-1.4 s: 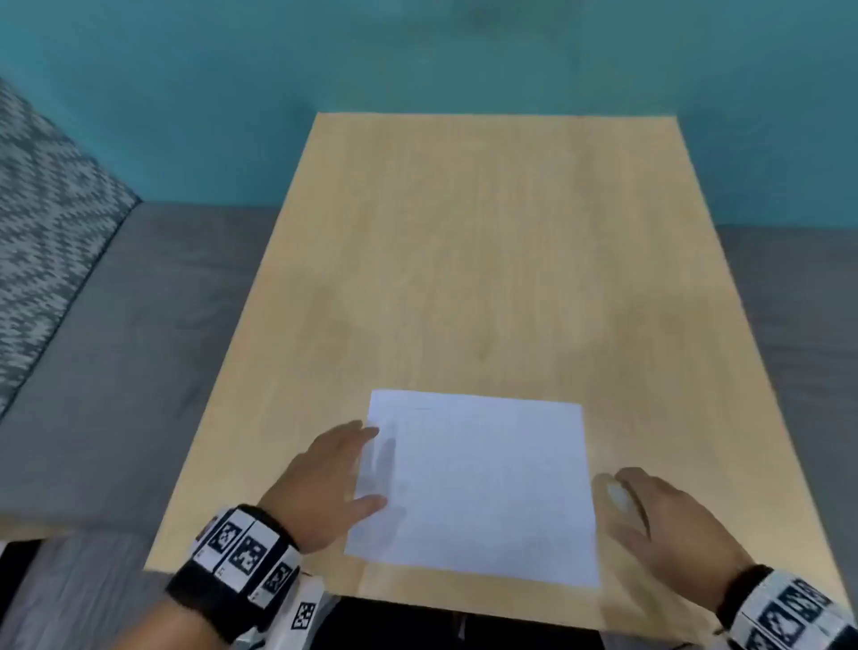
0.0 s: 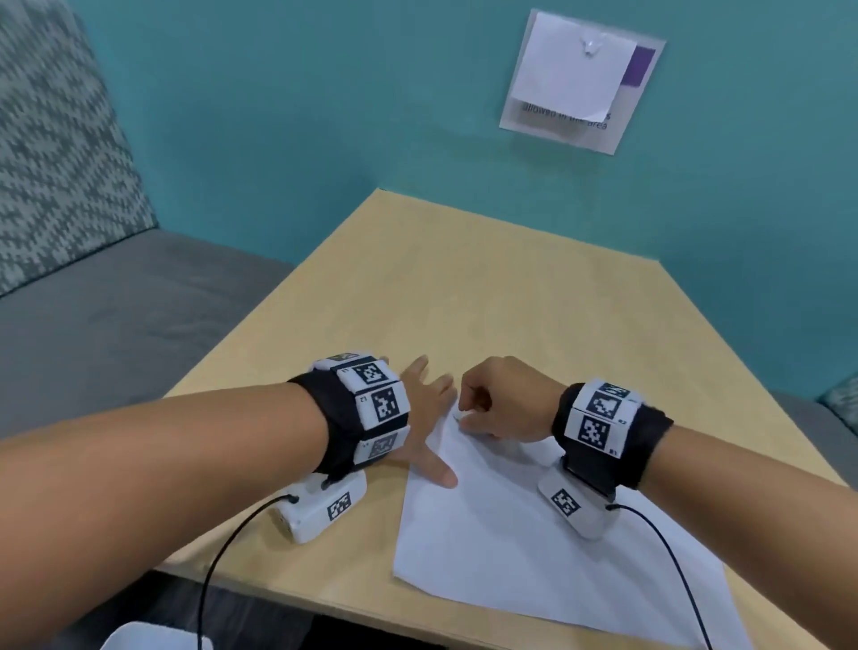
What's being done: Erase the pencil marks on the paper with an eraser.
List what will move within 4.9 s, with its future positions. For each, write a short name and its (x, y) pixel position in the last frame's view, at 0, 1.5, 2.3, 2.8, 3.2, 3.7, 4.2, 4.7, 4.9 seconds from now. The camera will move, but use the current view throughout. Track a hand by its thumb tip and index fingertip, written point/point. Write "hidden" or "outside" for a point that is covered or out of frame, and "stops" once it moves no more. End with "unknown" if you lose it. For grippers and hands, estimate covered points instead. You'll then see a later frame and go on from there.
small white eraser: (459, 414) (458, 427) (481, 409) (464, 438) (486, 407) (461, 452) (492, 412) (472, 443) (474, 440)
left hand: (452, 481)/(459, 385) (450, 486)/(458, 394) (447, 484)/(452, 389) (445, 484)/(451, 389) (446, 487)/(452, 389) (465, 493)/(477, 420) (464, 491)/(473, 395) (465, 491)/(477, 405) (465, 490)/(475, 397)
right hand: (464, 423)/(469, 416) (463, 429)/(471, 428) (484, 411)/(490, 410) (472, 437)/(481, 437) (491, 409)/(498, 408) (471, 457)/(478, 452) (495, 416)/(504, 415) (480, 449)/(484, 444) (491, 422)/(497, 420)

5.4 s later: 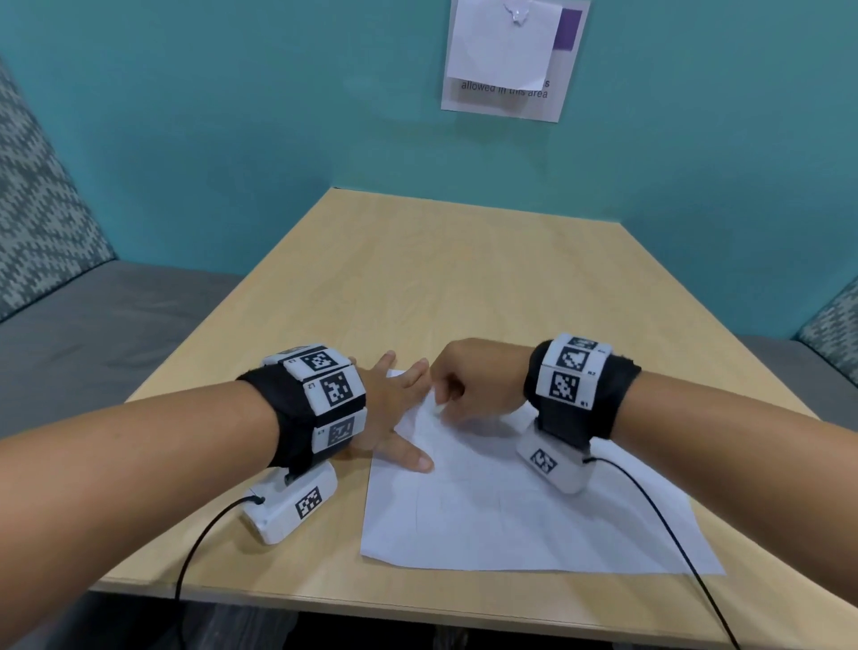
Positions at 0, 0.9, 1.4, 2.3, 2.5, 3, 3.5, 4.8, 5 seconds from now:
small white eraser: (438, 409) (444, 404) (447, 403) (464, 384) (448, 419) (465, 393) (466, 411) (466, 400) (455, 430)
left hand: (427, 469)/(435, 380) (427, 469)/(429, 376) (454, 464)/(464, 380) (448, 468)/(450, 374) (447, 467)/(453, 378) (447, 468)/(449, 374) stops
right hand: (445, 412)/(448, 408) (453, 408)/(458, 404) (456, 409)/(466, 402) (469, 389)/(475, 386) (455, 423)/(460, 417) (469, 401)/(476, 396) (470, 416)/(479, 409) (469, 405)/(481, 402) (459, 433)/(470, 429)

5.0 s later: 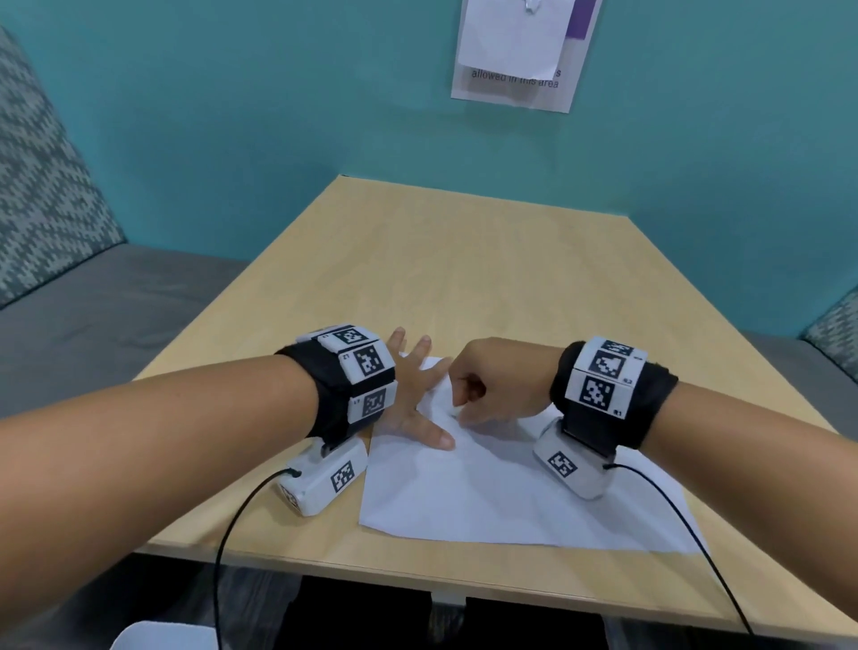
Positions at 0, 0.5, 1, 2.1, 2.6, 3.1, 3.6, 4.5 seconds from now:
small white eraser: (456, 411) (450, 404) (421, 407) (427, 443) (438, 407) (428, 432) (443, 404) (452, 400)
white sheet of paper: (515, 449) (519, 439) stops
left hand: (450, 446)/(454, 356) (404, 474)/(425, 366) (406, 474)/(433, 381) (404, 474)/(425, 372) (403, 473)/(428, 369) (402, 474)/(427, 375) (402, 471)/(425, 365) (432, 474)/(457, 375)
right hand: (460, 414)/(471, 411) (454, 403)/(458, 399) (427, 413)/(428, 409) (431, 447)/(438, 439) (440, 412)/(449, 408) (435, 432)/(442, 428) (447, 411)/(456, 407) (459, 407)/(464, 399)

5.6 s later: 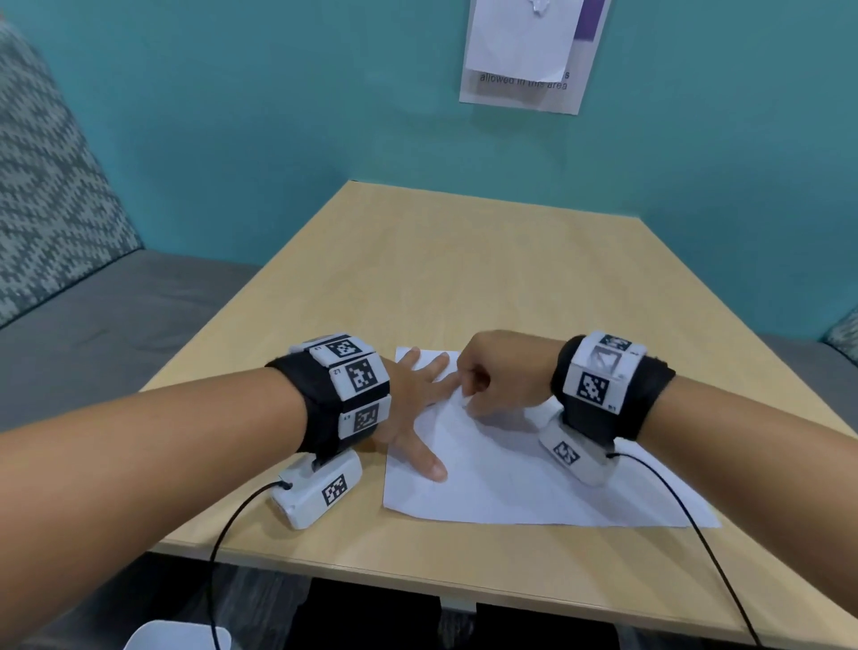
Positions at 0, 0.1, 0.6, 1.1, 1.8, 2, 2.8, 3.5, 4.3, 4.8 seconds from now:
small white eraser: (466, 401) (449, 440) (470, 399) (454, 437) (470, 411) (458, 433) (482, 400) (487, 403) (476, 440) (490, 416)
left hand: (437, 476)/(465, 378) (437, 476)/(464, 390) (437, 478)/(463, 374) (437, 476)/(466, 387) (436, 477)/(462, 377) (436, 479)/(466, 382) (459, 475)/(483, 374) (460, 477)/(487, 376) (456, 479)/(487, 385) (455, 480)/(482, 379)
right hand: (472, 408)/(477, 404) (456, 442)/(458, 435) (477, 404)/(482, 400) (463, 441)/(467, 434) (474, 416)/(479, 411) (467, 438)/(472, 431) (491, 404)/(497, 397) (495, 408)/(500, 405) (480, 444)/(488, 438) (494, 425)/(502, 421)

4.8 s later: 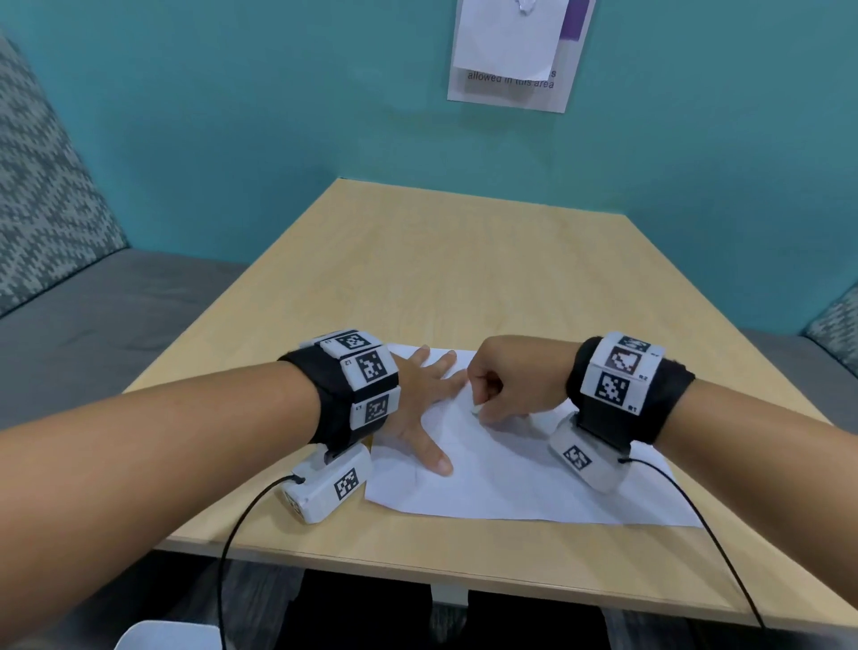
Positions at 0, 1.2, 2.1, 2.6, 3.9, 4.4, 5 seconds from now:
small white eraser: (477, 409) (466, 420) (441, 423) (423, 452) (458, 426) (444, 463) (440, 445)
left hand: (444, 472)/(470, 373) (447, 472)/(471, 378) (413, 502)/(454, 403) (415, 498)/(448, 411) (411, 499)/(443, 386) (410, 499)/(444, 388) (410, 500)/(450, 393)
right hand: (482, 417)/(490, 413) (469, 424)/(479, 418) (443, 429)/(444, 423) (425, 455)/(430, 448) (461, 429)/(469, 424) (449, 462)/(458, 457) (445, 446)/(451, 440)

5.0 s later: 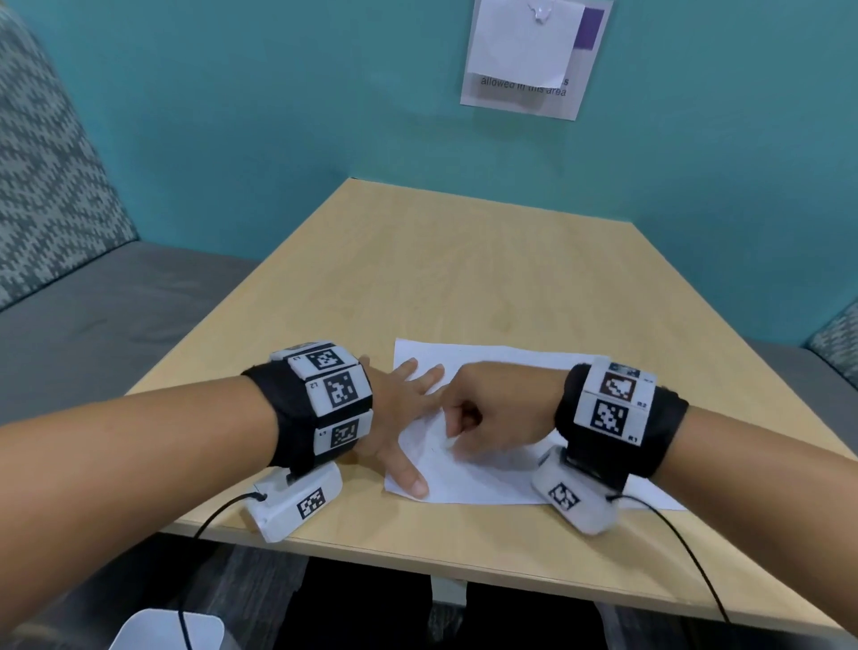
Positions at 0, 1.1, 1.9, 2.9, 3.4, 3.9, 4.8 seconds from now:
small white eraser: (450, 442) (466, 473) (479, 446) (485, 444) (489, 461) (485, 479) (520, 383)
left hand: (420, 495)/(460, 392) (420, 494)/(451, 382) (452, 492)/(495, 410) (451, 494)/(496, 410) (451, 492)/(500, 401) (451, 491)/(497, 397) (449, 492)/(489, 391)
right hand: (456, 444)/(462, 438) (467, 474)/(475, 465) (481, 451)/(485, 442) (485, 453)/(494, 441) (487, 468)/(498, 455) (485, 483)/(498, 474) (522, 386)/(534, 389)

